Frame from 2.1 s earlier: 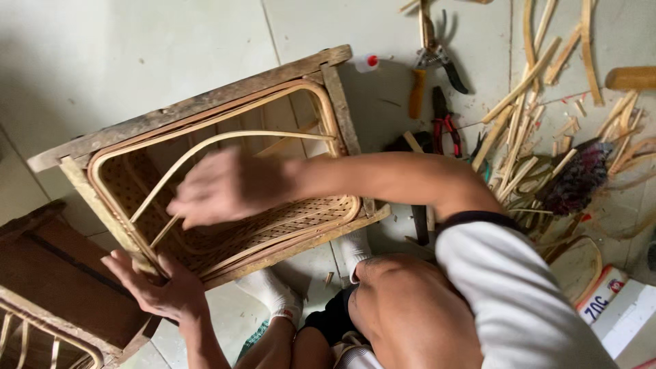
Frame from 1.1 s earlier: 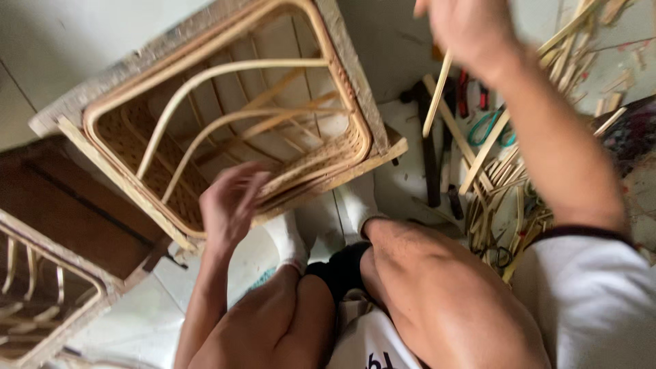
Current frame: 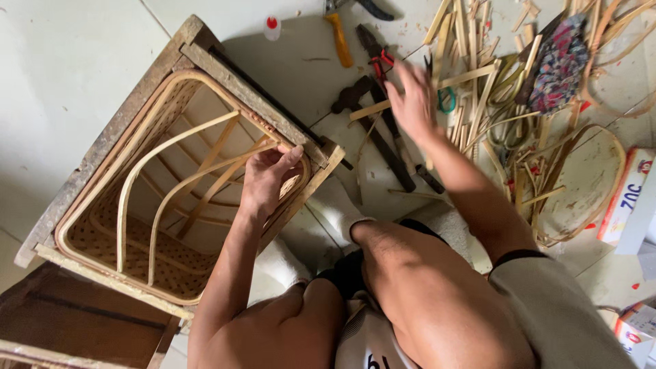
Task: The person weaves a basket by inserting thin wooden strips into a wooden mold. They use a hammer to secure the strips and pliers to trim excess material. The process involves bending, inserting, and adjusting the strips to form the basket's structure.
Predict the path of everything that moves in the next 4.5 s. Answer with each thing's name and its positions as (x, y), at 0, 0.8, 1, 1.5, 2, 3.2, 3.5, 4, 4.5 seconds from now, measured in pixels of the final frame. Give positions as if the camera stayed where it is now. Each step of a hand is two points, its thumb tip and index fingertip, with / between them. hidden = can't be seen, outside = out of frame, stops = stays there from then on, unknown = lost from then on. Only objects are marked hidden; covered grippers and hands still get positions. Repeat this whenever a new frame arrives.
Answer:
wooden mold with woven basket: (179, 184) (197, 166) (202, 165) (196, 171) (188, 179) (190, 180) (196, 178) (191, 181) (202, 167)
red and black pliers: (378, 56) (451, 13) (447, 65) (337, 203) (303, 208) (294, 213) (302, 211) (349, 221) (403, 59)
long bamboo rib strip: (187, 182) (191, 167) (197, 163) (195, 169) (190, 179) (192, 183) (197, 179) (183, 176) (183, 176)
left hand: (296, 150)/(293, 157) (313, 130)/(310, 132) (312, 132)/(310, 129) (310, 131)/(300, 113) (321, 129)/(308, 144) (314, 144)/(310, 150) (318, 143)/(313, 144) (297, 190)/(293, 173) (292, 211)/(276, 185)
right hand: (389, 89)/(399, 65) (459, 27)/(457, 20) (439, 195)/(426, 196) (348, 230)/(327, 209) (313, 215)/(294, 203) (304, 208)/(282, 203) (312, 205)/(297, 211) (355, 249)/(335, 238) (418, 98)/(412, 81)

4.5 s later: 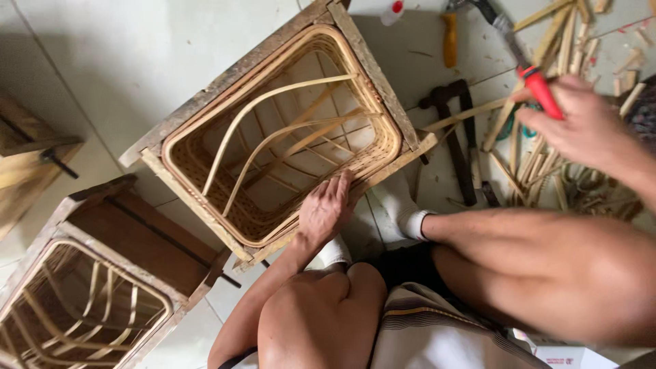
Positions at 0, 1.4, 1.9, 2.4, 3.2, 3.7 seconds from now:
wooden mold with woven basket: (282, 135) (275, 156) (280, 142) (276, 141) (283, 130) (278, 133)
red and black pliers: (528, 72) (425, 65) stops
thin bamboo rib strip: hidden hidden (367, 46) (354, 83) stops
left hand: (351, 199)/(344, 169) (330, 228)/(315, 196) (349, 210)/(339, 175) (349, 213)/(342, 181) (285, 73)/(239, 32) (276, 63)/(275, 23)

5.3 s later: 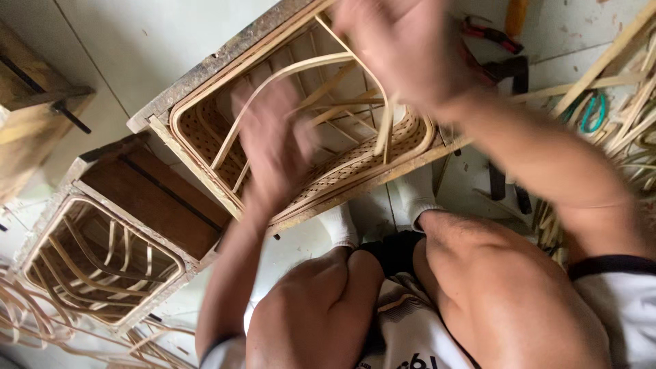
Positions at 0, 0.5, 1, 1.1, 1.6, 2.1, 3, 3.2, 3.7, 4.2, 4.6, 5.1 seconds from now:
wooden mold with woven basket: (299, 111) (305, 106) (303, 104) (299, 102) (292, 124) (294, 128) (291, 126) (304, 108) (319, 107) (319, 104) (321, 93) (317, 104)
thin bamboo rib strip: hidden (351, 91) (349, 93) (350, 91) (332, 123) (363, 100) stops
thin pale bamboo strip: hidden hidden hidden hidden hidden hidden (642, 73) (552, 101) (325, 98) (326, 96) (324, 99) (374, 114)
left hand: (322, 121)/(288, 75) (340, 198)/(334, 173) (343, 201)/(335, 168) (321, 171)/(317, 139) (260, 70)/(267, 45) (270, 173)/(272, 156) (322, 213)/(318, 191) (334, 206)/(325, 183) (347, 205)/(338, 181) (348, 204)/(339, 183) (264, 78)/(245, 47) (249, 76)/(240, 50)

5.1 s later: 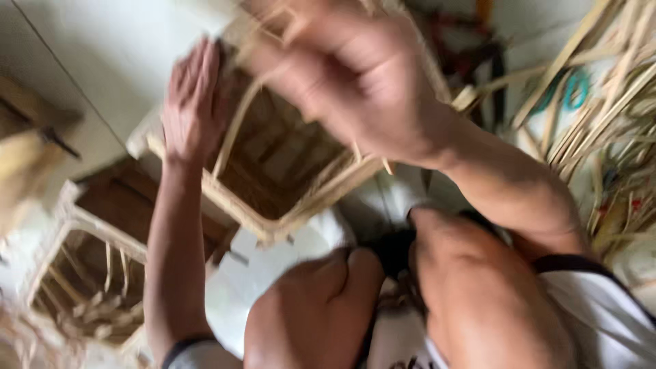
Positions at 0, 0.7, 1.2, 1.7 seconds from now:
thin pale bamboo strip: (333, 97) (506, 148) (511, 163) (517, 179)
left hand: (227, 86)/(215, 61) (316, 136)/(313, 126) (300, 130)/(300, 135) (267, 159)/(261, 158)
right hand: (319, 84)/(307, 82) (515, 149)/(527, 129) (433, 126)/(431, 108) (419, 185)/(416, 167)

